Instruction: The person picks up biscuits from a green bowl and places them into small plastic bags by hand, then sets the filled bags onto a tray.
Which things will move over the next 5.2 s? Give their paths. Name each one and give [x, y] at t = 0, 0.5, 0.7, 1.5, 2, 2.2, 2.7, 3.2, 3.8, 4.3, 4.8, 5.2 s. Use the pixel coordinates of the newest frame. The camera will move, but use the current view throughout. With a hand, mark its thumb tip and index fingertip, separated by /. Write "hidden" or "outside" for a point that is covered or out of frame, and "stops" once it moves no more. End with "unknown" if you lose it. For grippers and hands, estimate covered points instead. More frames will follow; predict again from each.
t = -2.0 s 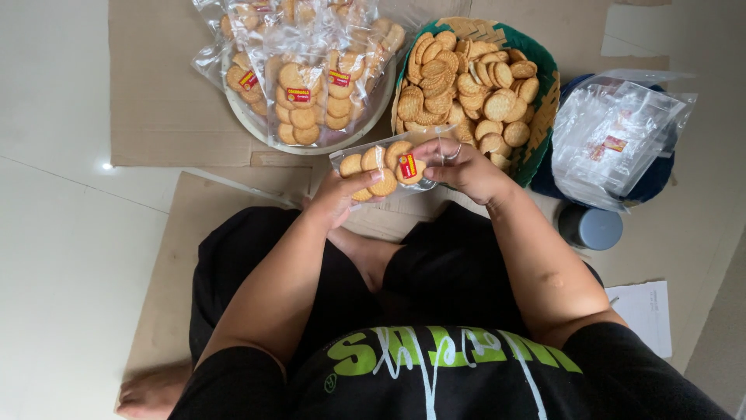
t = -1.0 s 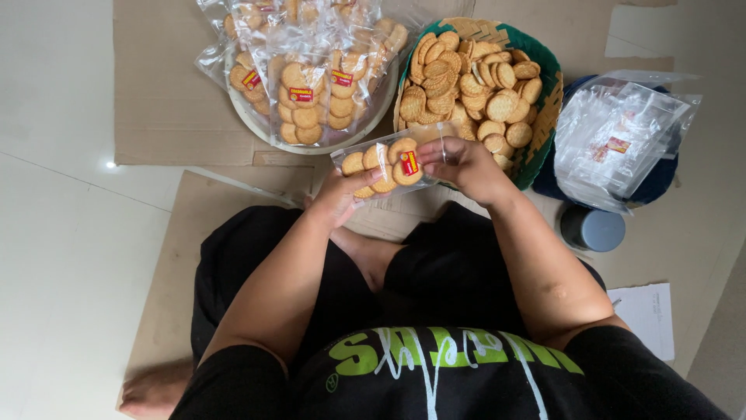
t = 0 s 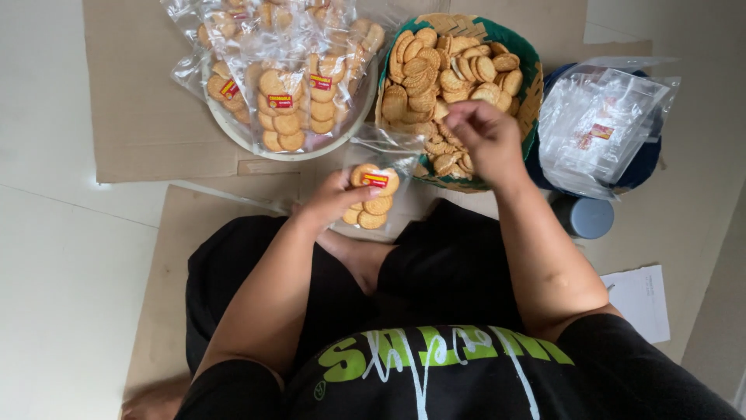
clear plastic bag of biscuits with red label: [373, 187] [341, 156] [343, 158] [379, 189] [384, 200] [380, 199] [387, 204] [386, 204] [384, 206] [372, 191] [377, 195] [376, 201]
round golden biscuit: hidden hidden hidden [448, 109] [417, 144] [413, 151] [404, 175] [396, 183] [381, 189] [362, 171] [372, 177] [377, 184]
round golden biscuit: hidden hidden hidden hidden hidden hidden hidden hidden hidden hidden [449, 130] [412, 152]
left hand: [378, 194]/[377, 176] [340, 161]/[340, 144] [341, 163]/[344, 149] [384, 200]/[383, 178] [387, 213]/[387, 187] [386, 213]/[386, 186] [390, 222]/[390, 197] [389, 219]/[389, 197] [394, 213]/[393, 199] [379, 179]/[379, 169] [389, 193]/[387, 181] [387, 204]/[386, 192]
right hand: [445, 125]/[445, 112] [434, 161]/[434, 156] [427, 148]/[431, 139] [450, 116]/[459, 107] [423, 146]/[432, 127] [418, 161]/[424, 144] [419, 179]/[418, 162] [415, 192]/[410, 184] [393, 203]/[388, 188] [468, 141]/[496, 128] [448, 137]/[451, 115] [412, 159]/[418, 140]

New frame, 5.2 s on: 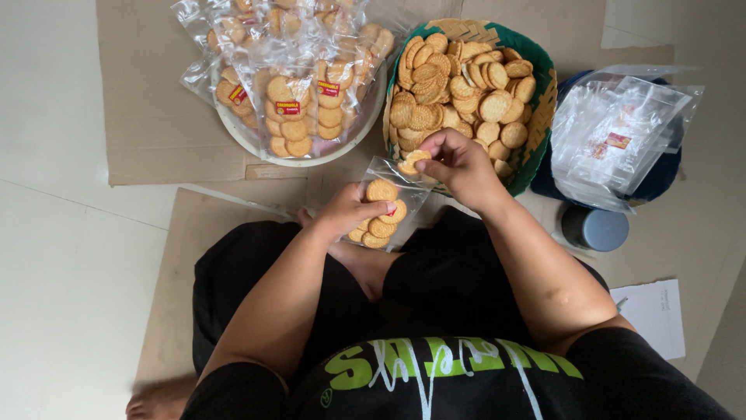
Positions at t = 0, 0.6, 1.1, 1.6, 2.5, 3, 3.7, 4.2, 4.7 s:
clear plastic bag of biscuits with red label: [380, 209] [380, 210] [380, 211] [379, 204] [411, 175] [408, 187] [410, 212] [416, 222] [420, 217]
round golden biscuit: [416, 161] [410, 190] [404, 196] hidden hidden hidden hidden hidden hidden
left hand: [391, 212]/[391, 200] [392, 216]/[391, 200] [391, 217]/[391, 200] [395, 196]/[397, 180] [193, 289]/[183, 270] unknown
right hand: [416, 168]/[422, 150] [415, 187]/[410, 182] [413, 188]/[403, 185] [403, 188]/[408, 180] [442, 151]/[447, 150] [437, 164]/[446, 162] [437, 174]/[438, 175] [428, 185]/[438, 180] [426, 173]/[431, 165]

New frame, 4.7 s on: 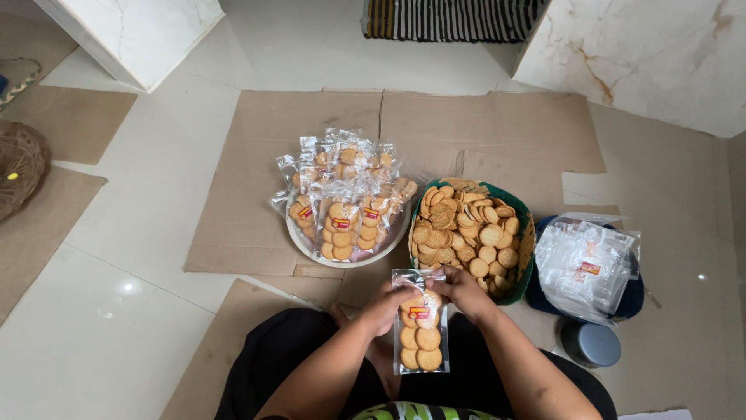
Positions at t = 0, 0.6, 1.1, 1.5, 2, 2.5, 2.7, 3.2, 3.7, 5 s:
clear plastic bag of biscuits with red label: [420, 323] [415, 323] [412, 315] [410, 314] [389, 292] [385, 293] [387, 295] [384, 291] [387, 291] [395, 303]
left hand: [421, 290]/[419, 288] [414, 283]/[412, 286] [410, 282]/[409, 281] [416, 286]/[411, 286] [370, 262]/[373, 264] [368, 259]/[369, 261] [370, 261]/[371, 262] [368, 259]/[369, 261] [372, 259]/[371, 261] [386, 265]/[385, 268]
right hand: [425, 283]/[430, 279] [417, 282]/[420, 284] [421, 279]/[420, 286] [420, 283]/[419, 285] [470, 266]/[467, 262] [442, 282]/[441, 278] [434, 289]/[433, 283] [459, 262]/[460, 259] [442, 280]/[449, 269] outside

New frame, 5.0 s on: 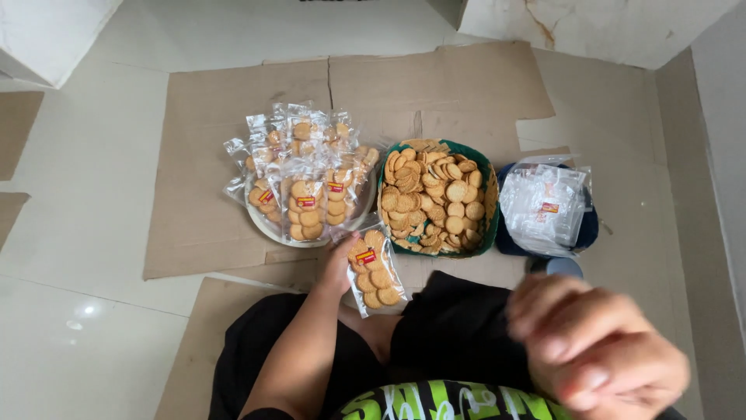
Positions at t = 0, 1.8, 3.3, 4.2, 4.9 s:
left hand: [357, 230]/[356, 233] [366, 230]/[365, 233] [369, 245]/[372, 244] [373, 253]/[375, 241] [371, 250]/[371, 247]

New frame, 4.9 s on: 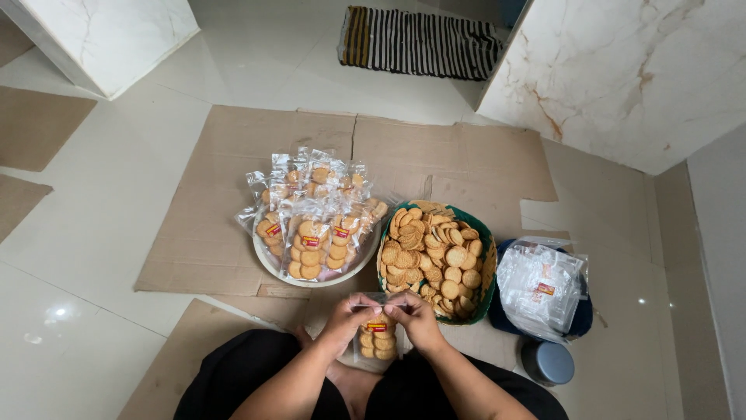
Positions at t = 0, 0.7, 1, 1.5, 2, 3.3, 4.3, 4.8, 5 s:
clear plastic bag of biscuits with red label: [377, 331] [385, 345] [389, 344] [390, 343] [389, 343] [381, 334] stops
right hand: [387, 310]/[387, 310] [392, 303]/[389, 308] [394, 301]/[390, 305] [389, 308]/[387, 303] [394, 306]/[392, 305] [394, 292]/[399, 303] [392, 290]/[398, 301] [388, 301]/[396, 302] [392, 297]/[403, 301]

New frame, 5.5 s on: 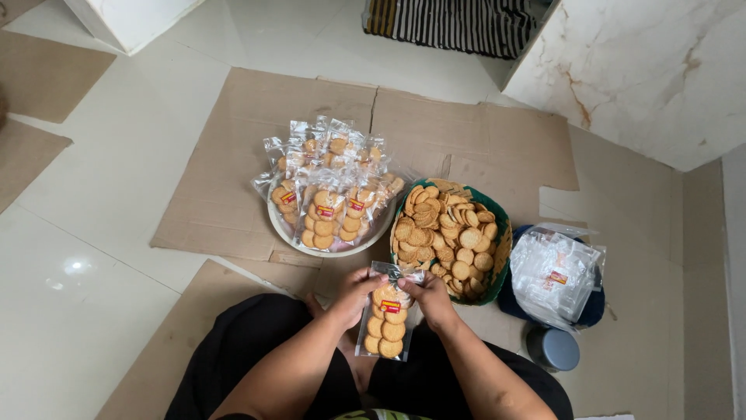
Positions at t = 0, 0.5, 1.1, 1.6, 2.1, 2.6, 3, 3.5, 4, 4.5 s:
right hand: [395, 282]/[405, 284] [401, 274]/[413, 281] [396, 279]/[403, 284] [399, 285]/[409, 289] [403, 276]/[406, 285] [395, 285]/[404, 288] [402, 277]/[414, 283] [400, 277]/[403, 282] [411, 274]/[413, 280] [412, 274]/[415, 279]

